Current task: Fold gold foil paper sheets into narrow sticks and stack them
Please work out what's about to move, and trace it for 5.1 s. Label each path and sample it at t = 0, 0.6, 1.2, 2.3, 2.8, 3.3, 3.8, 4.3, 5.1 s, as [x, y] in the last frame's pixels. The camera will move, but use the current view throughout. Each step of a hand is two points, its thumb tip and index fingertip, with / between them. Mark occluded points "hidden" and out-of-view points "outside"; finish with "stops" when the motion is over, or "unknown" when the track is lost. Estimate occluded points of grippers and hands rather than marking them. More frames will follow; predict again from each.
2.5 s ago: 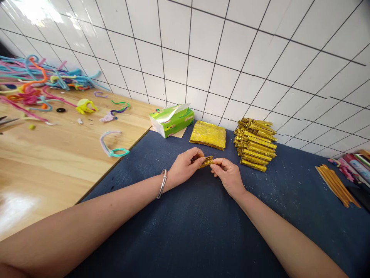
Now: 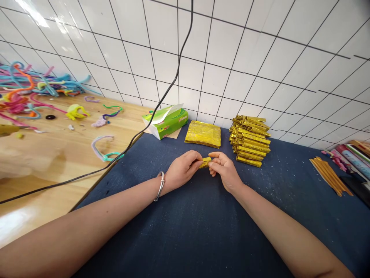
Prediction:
left hand: [201, 162]/[202, 163] [203, 164]/[203, 165] [204, 169]/[204, 165] [202, 165]/[203, 165] [201, 166]/[202, 164] [200, 170]/[201, 167] [199, 169]/[201, 168] [200, 169]/[200, 167] [189, 166]/[192, 159]
right hand: [210, 163]/[210, 156] [211, 162]/[213, 161] [212, 161]/[212, 164] [213, 161]/[212, 165] [209, 167]/[206, 160] [207, 170]/[204, 164] [207, 171]/[203, 165] [207, 170]/[204, 166] [213, 166]/[211, 163]

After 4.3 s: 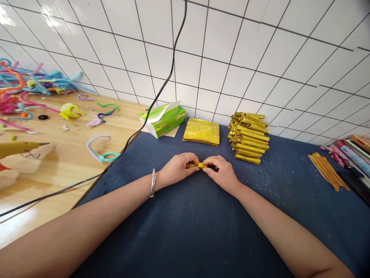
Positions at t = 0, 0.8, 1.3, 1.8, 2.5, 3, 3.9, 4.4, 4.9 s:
folded gold foil paper strip: [201, 165] [198, 162] [197, 156] [197, 158] stops
left hand: [198, 167]/[199, 166] [188, 165]/[191, 158] [186, 156]/[185, 151] [191, 156]/[187, 151] [189, 156]/[188, 155] [193, 154]/[190, 157] [194, 157]/[195, 157] [194, 156]/[193, 158] [192, 156]/[190, 157]
right hand: [206, 168]/[203, 164] [211, 164]/[209, 161] [211, 162]/[210, 160] [205, 168]/[204, 166] [208, 165]/[205, 163] stops

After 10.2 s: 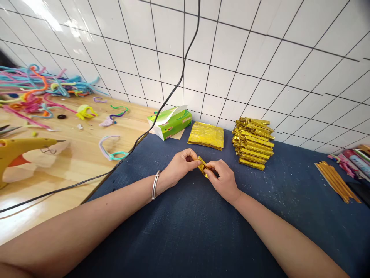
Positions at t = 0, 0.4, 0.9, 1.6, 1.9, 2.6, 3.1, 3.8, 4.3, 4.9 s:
left hand: [202, 162]/[197, 162] [201, 164]/[202, 159] [200, 163]/[200, 160] [199, 165]/[200, 160] [196, 161]/[195, 156] [199, 170]/[200, 163] [200, 171]/[201, 165] [201, 171]/[201, 165] [201, 168]/[200, 167] [203, 170]/[203, 168]

